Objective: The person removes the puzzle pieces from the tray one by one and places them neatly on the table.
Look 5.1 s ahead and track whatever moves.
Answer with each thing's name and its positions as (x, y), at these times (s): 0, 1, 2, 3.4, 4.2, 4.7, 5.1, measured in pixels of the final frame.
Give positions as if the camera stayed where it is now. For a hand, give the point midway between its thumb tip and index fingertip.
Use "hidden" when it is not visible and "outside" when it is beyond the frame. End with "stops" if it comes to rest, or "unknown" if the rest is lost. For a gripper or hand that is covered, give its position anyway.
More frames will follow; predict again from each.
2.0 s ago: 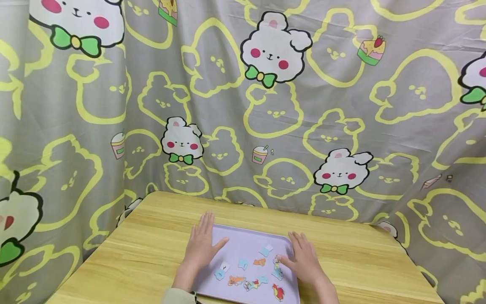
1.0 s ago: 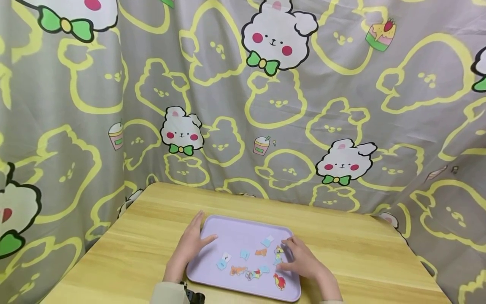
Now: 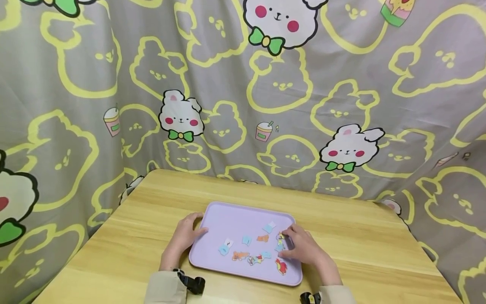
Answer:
yellow and blue puzzle piece: (281, 242) (279, 241) (281, 237) (295, 238) (303, 239) stops
right hand: (281, 247) (279, 246) (282, 241) (296, 241) (304, 243) (307, 243) (308, 245)

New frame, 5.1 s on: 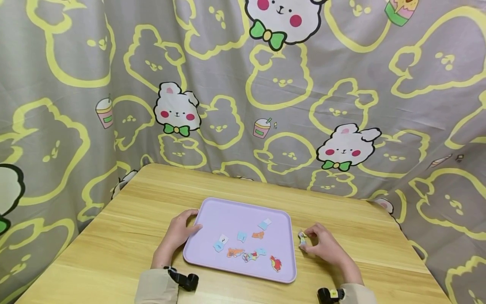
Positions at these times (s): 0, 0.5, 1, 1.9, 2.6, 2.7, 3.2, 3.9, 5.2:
red and yellow puzzle piece: (276, 263) (276, 263) (276, 263) (276, 263) (276, 263) (276, 263) (276, 263) (275, 262) (276, 253)
right hand: (303, 243) (303, 244) (303, 244) (299, 241) (287, 250) (285, 251) (278, 260) (275, 267) (278, 259)

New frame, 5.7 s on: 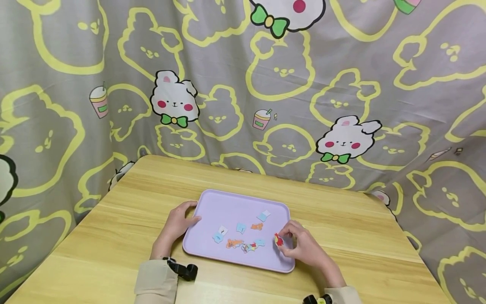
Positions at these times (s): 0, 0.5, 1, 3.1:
red and yellow puzzle piece: (279, 241) (285, 238) (293, 235) (312, 235)
right hand: (281, 246) (287, 242) (295, 240) (315, 239)

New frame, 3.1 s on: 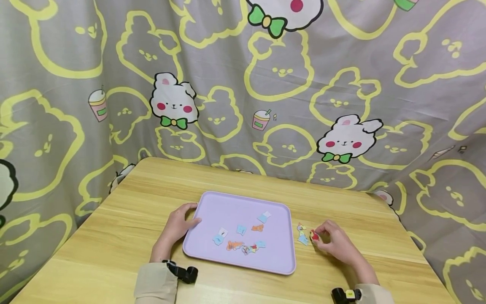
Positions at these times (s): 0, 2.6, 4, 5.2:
right hand: (316, 240) (287, 232) (268, 220) (264, 220)

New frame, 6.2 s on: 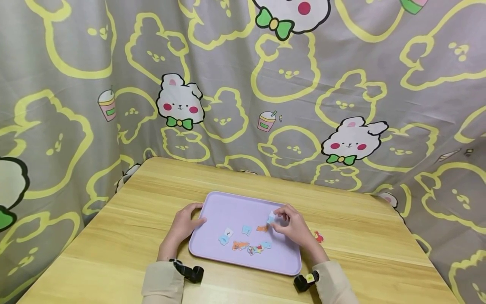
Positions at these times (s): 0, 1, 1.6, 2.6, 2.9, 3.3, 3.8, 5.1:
pale blue and white puzzle piece: (271, 219) (287, 222) (296, 225) (311, 229) (314, 230) (320, 233) (328, 237) (331, 239)
right hand: (274, 222) (289, 225) (298, 228) (314, 232) (316, 234) (322, 236) (330, 241) (333, 241)

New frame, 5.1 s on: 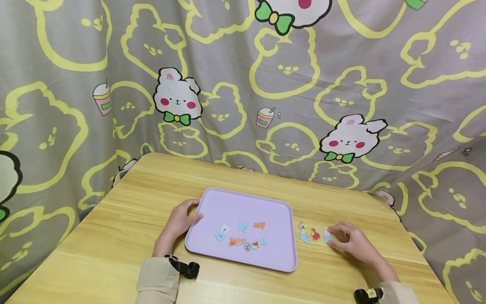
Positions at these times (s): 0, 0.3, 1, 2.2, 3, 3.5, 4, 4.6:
right hand: (330, 238) (325, 238) (308, 239) (279, 247) (270, 249) (261, 249) (256, 251) (255, 250)

